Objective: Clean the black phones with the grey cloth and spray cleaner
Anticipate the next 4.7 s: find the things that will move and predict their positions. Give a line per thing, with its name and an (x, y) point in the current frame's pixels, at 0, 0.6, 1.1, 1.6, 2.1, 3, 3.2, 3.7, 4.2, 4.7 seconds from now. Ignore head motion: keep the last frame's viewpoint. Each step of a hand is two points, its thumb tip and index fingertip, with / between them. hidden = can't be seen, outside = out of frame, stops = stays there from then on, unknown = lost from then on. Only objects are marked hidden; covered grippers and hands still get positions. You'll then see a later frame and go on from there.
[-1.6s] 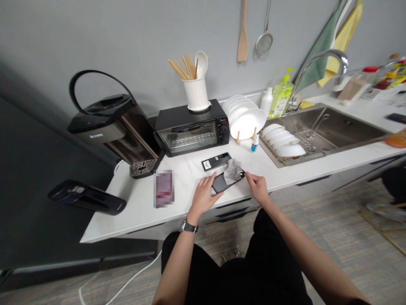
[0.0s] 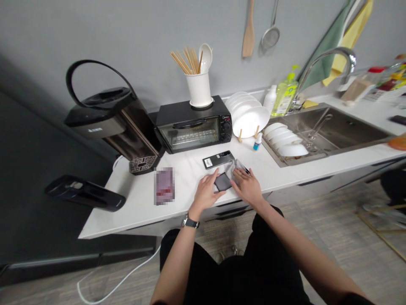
grey cloth: (235, 170) (237, 170) (236, 169) (221, 180) (220, 181) (222, 179) (231, 170) (231, 167) (231, 171) (234, 169)
right hand: (231, 181)/(231, 172) (235, 182)/(234, 171) (231, 180)/(232, 171) (220, 191)/(219, 182) (220, 191)/(218, 183) (219, 193)/(218, 185) (231, 179)/(229, 174) (229, 177)/(231, 170) (223, 180)/(228, 171) (231, 178)/(231, 170)

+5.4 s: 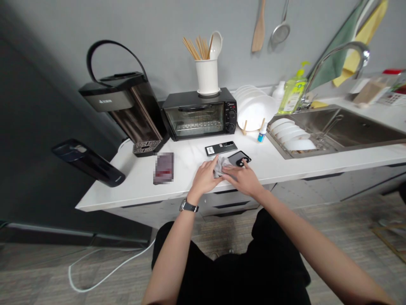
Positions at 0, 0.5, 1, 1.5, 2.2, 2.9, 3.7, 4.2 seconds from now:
grey cloth: (221, 167) (226, 159) (229, 159) (238, 156) (225, 166) (238, 160) (230, 163) (235, 152)
right hand: (224, 176)/(222, 169) (226, 167)/(226, 162) (233, 166)/(233, 163) (240, 165)/(240, 163) (227, 181)/(225, 170) (230, 169)/(232, 161) (231, 170)/(227, 163) (233, 165)/(231, 158)

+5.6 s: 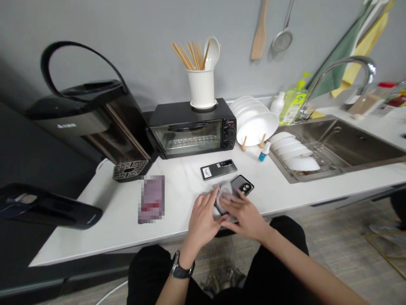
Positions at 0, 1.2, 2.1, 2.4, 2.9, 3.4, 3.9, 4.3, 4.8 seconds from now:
grey cloth: (224, 197) (230, 196) (233, 189) (238, 183) (224, 202) (230, 193) (225, 191) (223, 197) (224, 194)
right hand: (225, 222)/(222, 200) (233, 222)/(229, 199) (228, 216)/(226, 195) (232, 205)/(231, 189) (231, 213)/(227, 210) (242, 207)/(236, 194) (229, 193)/(228, 195) (223, 199)/(234, 201) (229, 211)/(224, 198)

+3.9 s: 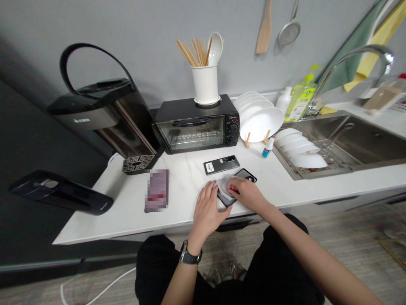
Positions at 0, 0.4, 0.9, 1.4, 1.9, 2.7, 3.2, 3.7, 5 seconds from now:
grey cloth: (226, 186) (225, 192) (225, 189) (234, 182) (270, 178) (274, 165) (213, 202) (220, 194) (229, 186)
left hand: (229, 205)/(221, 187) (229, 206)/(222, 187) (230, 204)/(220, 184) (232, 204)/(221, 186) (216, 196)/(211, 186) (220, 197)/(223, 190) (216, 205)/(221, 202) (216, 202)/(220, 200) (217, 200)/(220, 199)
right hand: (230, 188)/(230, 189) (224, 194)/(236, 197) (230, 205)/(225, 193) (236, 200)/(233, 186) (275, 174)/(261, 178) (281, 169)/(275, 186) (209, 215)/(206, 195) (215, 204)/(216, 191) (205, 215)/(214, 189)

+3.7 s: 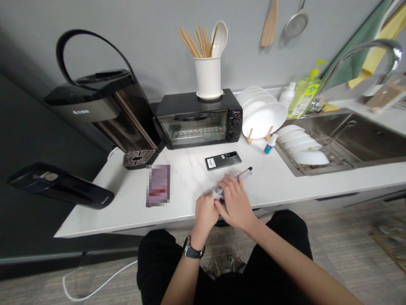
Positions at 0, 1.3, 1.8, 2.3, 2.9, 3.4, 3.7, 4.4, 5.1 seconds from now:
grey cloth: (222, 189) (231, 181) (243, 174) (221, 192) (217, 196) (240, 174) (217, 194) (216, 198) (229, 190)
left hand: (217, 197)/(222, 196) (218, 196)/(222, 194) (223, 193)/(226, 187) (217, 200)/(221, 202) (216, 200)/(219, 196) (221, 193)/(223, 193) (215, 199)/(218, 198) stops
right hand: (217, 199)/(218, 186) (208, 210)/(216, 184) (236, 175)/(238, 173) (217, 210)/(217, 189) (203, 215)/(200, 195) (231, 174)/(227, 175) (212, 201)/(206, 190) stops

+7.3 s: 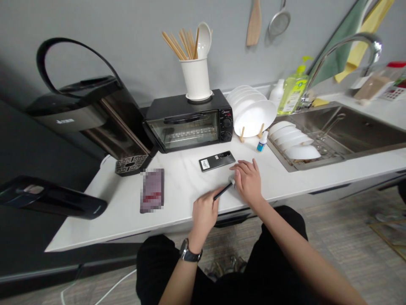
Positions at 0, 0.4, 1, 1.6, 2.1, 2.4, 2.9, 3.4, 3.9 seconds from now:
grey cloth: (236, 179) (216, 193) (218, 192) (228, 181) (241, 174) (234, 175) (228, 171) (220, 182) (219, 179)
black phone with oval camera: (228, 186) (231, 184) (229, 183) (231, 179) (224, 175) (224, 177) (224, 178) (223, 180) hidden
left hand: (217, 196)/(223, 189) (214, 199)/(217, 200) (212, 199)/(215, 201) (213, 197)/(217, 199) (222, 179)/(223, 174) (222, 184)/(225, 184) (223, 184)/(226, 187) (221, 187)/(224, 188) (221, 186)/(223, 185)
right hand: (234, 172)/(227, 171) (213, 193)/(213, 185) (206, 201)/(201, 191) (210, 196)/(203, 192) (244, 171)/(233, 172) (236, 167)/(224, 172) (230, 162)/(228, 171) (219, 177)/(214, 176) (217, 176)/(210, 176)

